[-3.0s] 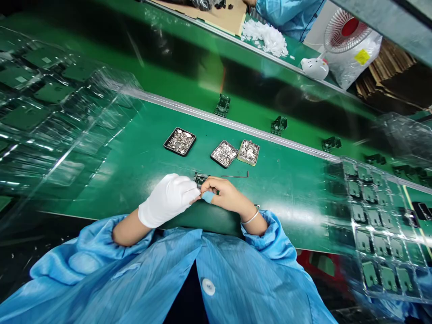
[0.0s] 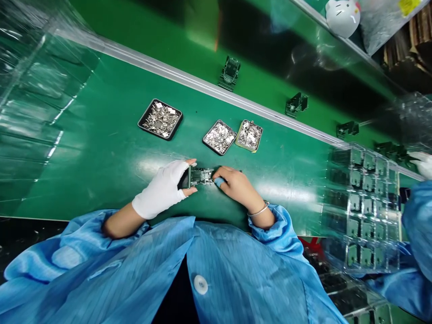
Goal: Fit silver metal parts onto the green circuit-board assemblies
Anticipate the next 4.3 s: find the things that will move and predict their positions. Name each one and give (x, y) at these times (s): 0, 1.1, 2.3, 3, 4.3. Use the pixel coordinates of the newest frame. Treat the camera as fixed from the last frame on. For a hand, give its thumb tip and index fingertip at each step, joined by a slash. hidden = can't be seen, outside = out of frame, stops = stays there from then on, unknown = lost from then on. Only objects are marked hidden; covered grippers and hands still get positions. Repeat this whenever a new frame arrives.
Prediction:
green circuit-board assembly: (198, 176) (202, 177) (209, 185) stops
thin L-shaped metal tool: (224, 173) hidden (238, 167) stops
left hand: (195, 186)/(196, 162) (197, 185)/(200, 165) (211, 172)/(204, 175) (202, 174)/(208, 166) (207, 170)/(208, 166)
right hand: (223, 181)/(213, 181) (246, 145)/(238, 143) (213, 169)/(207, 165) (211, 174)/(207, 174) (212, 174)/(210, 172)

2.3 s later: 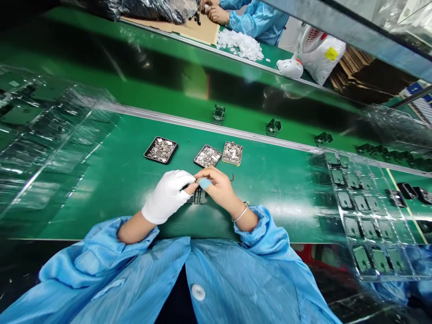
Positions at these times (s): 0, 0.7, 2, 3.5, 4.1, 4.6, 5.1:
green circuit-board assembly: (198, 194) (196, 195) (200, 198) (168, 101) (183, 103) stops
left hand: (198, 182)/(194, 187) (193, 188)/(199, 182) (196, 183)/(199, 182) (171, 100)/(160, 89) outside outside outside
right hand: (199, 180)/(194, 177) (201, 187)/(197, 187) (201, 187)/(199, 185) (203, 192)/(193, 183) (202, 190)/(194, 187) (205, 187)/(199, 183) (204, 188)/(198, 184)

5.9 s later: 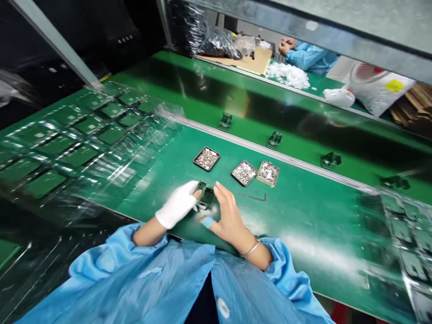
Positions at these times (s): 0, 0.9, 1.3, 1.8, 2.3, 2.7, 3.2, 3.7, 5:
green circuit-board assembly: (205, 196) (228, 202) (227, 197) (228, 195) (228, 195) (227, 196) (227, 195) (222, 192) (226, 202)
left hand: (207, 190)/(208, 193) (203, 160)/(203, 160) (204, 160)/(201, 161) (206, 160)/(204, 160) (200, 159)/(202, 159) (202, 158)/(201, 159) (204, 153)/(202, 157) (223, 192)/(222, 193) (228, 206)/(232, 194)
right hand: (209, 213)/(212, 189) (225, 208)/(229, 190) (227, 211)/(223, 195) (230, 208)/(226, 194) (231, 206)/(227, 193) (232, 206)/(227, 193) (236, 202)/(229, 191) (225, 201)/(217, 198) (237, 205)/(234, 204)

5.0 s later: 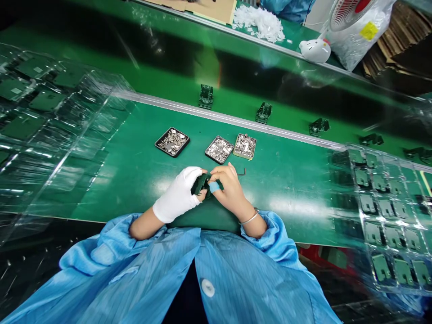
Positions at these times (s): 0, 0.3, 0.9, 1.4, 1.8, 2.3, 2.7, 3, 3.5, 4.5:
left hand: (204, 187)/(207, 174) (204, 188)/(207, 174) (200, 185)/(207, 175) (201, 181)/(205, 174) (201, 181)/(206, 174) (201, 181)/(207, 174) (203, 182)/(206, 173) (206, 190)/(206, 173) (200, 183)/(202, 177) (183, 175)/(186, 169)
right hand: (214, 184)/(210, 184) (213, 185)/(209, 185) (211, 185)/(208, 185) (214, 186)/(207, 183) (212, 183)/(209, 182) (214, 184)/(209, 183) (214, 184)/(208, 181) (214, 180)/(207, 176) (211, 186)/(200, 178) (225, 151)/(221, 149)

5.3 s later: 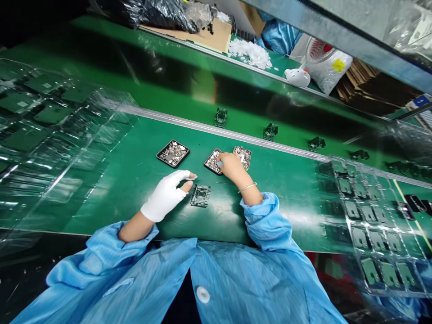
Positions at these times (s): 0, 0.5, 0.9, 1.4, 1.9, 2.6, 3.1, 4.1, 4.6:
thin L-shaped metal tool: (235, 182) (235, 182) (235, 182) (235, 182) (235, 182) (235, 182) (219, 185) (220, 191) (236, 184)
left hand: (192, 180)/(194, 178) (198, 173)/(200, 171) (211, 169)/(213, 170) (202, 203)/(202, 183) (201, 198)/(205, 186) (195, 191)/(195, 195) (199, 198)/(200, 179) (201, 200)/(198, 183) (203, 202)/(200, 175)
right hand: (224, 162)/(217, 162) (226, 164)/(220, 162) (216, 170)/(216, 172) (216, 184)/(215, 186) (212, 191)/(208, 189) (203, 193)/(199, 194) (227, 184)/(221, 184) (220, 194)/(212, 194) (206, 199)/(204, 198)

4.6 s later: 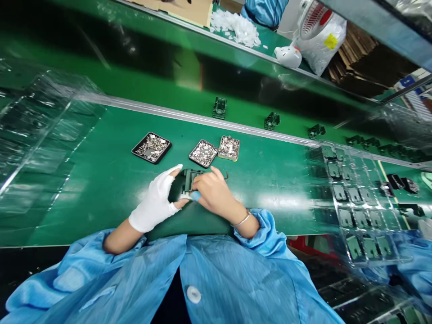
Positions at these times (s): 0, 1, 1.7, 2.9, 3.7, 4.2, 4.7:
green circuit-board assembly: (187, 184) (193, 189) (192, 190) (193, 189) (195, 186) (170, 128) (165, 90)
left hand: (190, 198)/(184, 171) (183, 179)/(185, 175) (186, 181)/(188, 173) (189, 181)/(194, 175) (167, 171)/(168, 162) (172, 133)/(166, 117) (173, 89)/(162, 79)
right hand: (192, 196)/(190, 194) (212, 167)/(205, 169) (198, 180)/(193, 182) (194, 180)/(194, 182) (196, 196)/(194, 177) (198, 184)/(199, 165) (204, 187)/(194, 178)

